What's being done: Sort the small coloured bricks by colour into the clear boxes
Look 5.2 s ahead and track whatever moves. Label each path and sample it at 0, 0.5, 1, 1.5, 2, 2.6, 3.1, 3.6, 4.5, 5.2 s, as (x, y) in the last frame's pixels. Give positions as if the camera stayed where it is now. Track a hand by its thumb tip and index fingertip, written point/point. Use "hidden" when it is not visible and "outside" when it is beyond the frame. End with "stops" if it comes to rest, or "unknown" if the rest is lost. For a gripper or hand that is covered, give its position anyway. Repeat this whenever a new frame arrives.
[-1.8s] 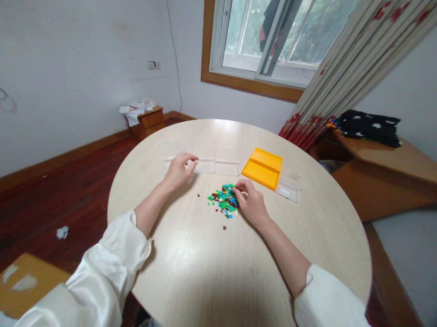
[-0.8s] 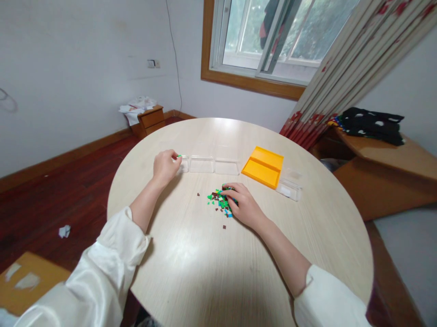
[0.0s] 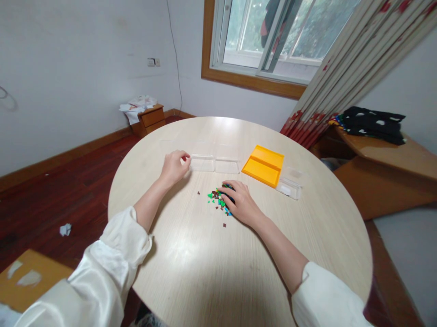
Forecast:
left hand: (188, 160)/(190, 161) (216, 191)/(218, 192) (212, 188)/(218, 191) (212, 188)/(216, 192) (208, 179)/(207, 178) (171, 158)/(175, 159) (191, 161)/(192, 162) (226, 187)/(224, 193) (172, 159)/(172, 163) (199, 165)/(198, 167)
right hand: (223, 196)/(216, 192) (222, 196)/(218, 196) (221, 197)/(217, 196) (221, 197)/(217, 197) (226, 195)/(219, 193) (226, 193)/(219, 193) (228, 190)/(225, 191) (231, 189)/(227, 190) (224, 190)/(218, 189) (232, 185)/(228, 184)

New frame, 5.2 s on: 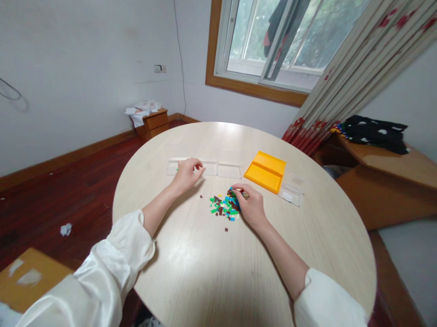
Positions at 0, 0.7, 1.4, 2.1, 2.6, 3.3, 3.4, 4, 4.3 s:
left hand: (202, 169)/(201, 170) (225, 192)/(227, 194) (184, 163)/(186, 162) (177, 166)/(178, 166) (177, 168)/(177, 167) (184, 163)/(189, 162) (193, 167)/(198, 168) (216, 183)/(219, 185) (213, 178)/(213, 180)
right hand: (234, 189)/(231, 189) (228, 192)/(229, 189) (223, 200)/(216, 200) (215, 206)/(209, 204) (212, 207)/(207, 204) (217, 201)/(209, 197) (219, 199)/(211, 193) (225, 191)/(217, 184) (220, 198)/(213, 196)

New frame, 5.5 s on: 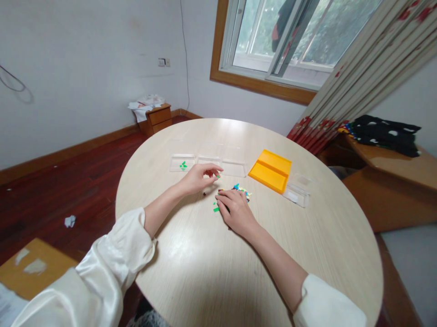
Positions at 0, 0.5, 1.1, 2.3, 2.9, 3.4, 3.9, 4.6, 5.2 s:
left hand: (216, 178)/(223, 173) (203, 167)/(206, 167) (216, 183)/(214, 186) (183, 161)/(186, 160) (213, 186)/(213, 187) (216, 195)/(218, 198) (216, 196)/(219, 198) (196, 167)/(199, 168) (182, 161)/(185, 160)
right hand: (218, 201)/(213, 199) (220, 200)/(214, 198) (228, 194)/(223, 194) (227, 201)/(216, 199) (228, 200)/(219, 198) (227, 199)/(220, 200) (227, 199)/(219, 200) (227, 200)/(218, 197) (225, 201)/(216, 200)

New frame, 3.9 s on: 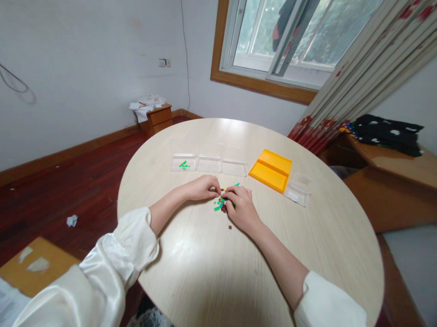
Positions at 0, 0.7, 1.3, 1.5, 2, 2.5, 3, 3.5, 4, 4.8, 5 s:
small green brick: hidden hidden hidden hidden hidden (220, 186) (219, 185) (217, 181) (214, 179) hidden hidden
left hand: (217, 195)/(220, 197) (197, 167)/(200, 167) (183, 161)/(186, 160) (197, 164)/(199, 164) (222, 194)/(222, 189) (219, 186)/(220, 187) (218, 184)/(220, 185) (217, 183)/(218, 182) (215, 180)/(216, 179) (183, 163)/(184, 161) (183, 161)/(183, 160)

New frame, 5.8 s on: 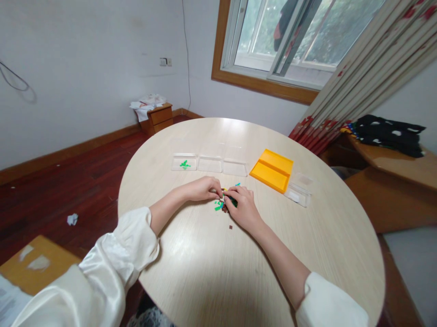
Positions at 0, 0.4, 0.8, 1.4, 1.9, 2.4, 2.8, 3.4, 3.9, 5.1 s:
small green brick: hidden hidden hidden (225, 191) (215, 172) hidden hidden hidden hidden hidden
left hand: (220, 198)/(223, 201) (217, 196)/(222, 200) (216, 196)/(220, 199) (225, 193)/(226, 193) (212, 175)/(215, 175) (182, 161)/(185, 158) (195, 160)/(197, 159) (216, 205)/(219, 203) (217, 201)/(219, 202) (226, 196)/(225, 191)
right hand: (225, 197)/(221, 195) (224, 197)/(221, 198) (227, 196)/(224, 197) (230, 193)/(228, 195) (226, 196)/(224, 197) (230, 200)/(223, 202) (231, 200)/(225, 205) (229, 203)/(225, 206) (229, 199)/(227, 201) (231, 194)/(228, 197)

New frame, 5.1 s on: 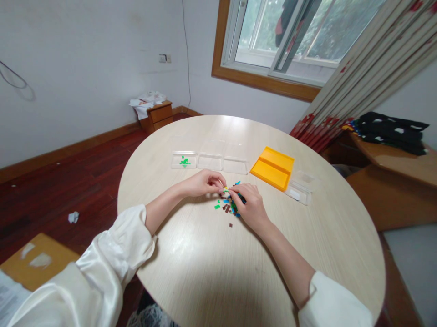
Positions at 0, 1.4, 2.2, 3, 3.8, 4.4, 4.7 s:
small green brick: (226, 190) (227, 191) (206, 158) hidden hidden hidden hidden
flat green rectangular brick: (217, 207) (217, 207) (217, 207) (223, 195) (220, 181) (223, 187) (225, 189)
left hand: (225, 194)/(224, 189) (226, 194)/(226, 190) (207, 163)/(205, 161) (202, 165)/(204, 163) (219, 184)/(220, 184) (222, 188)/(223, 188) (226, 191)/(226, 191)
right hand: (230, 192)/(228, 195) (228, 194)/(226, 193) (222, 204)/(219, 203) (226, 195)/(222, 196) (221, 202)/(220, 202) (228, 192)/(227, 194) (229, 191)/(228, 193)

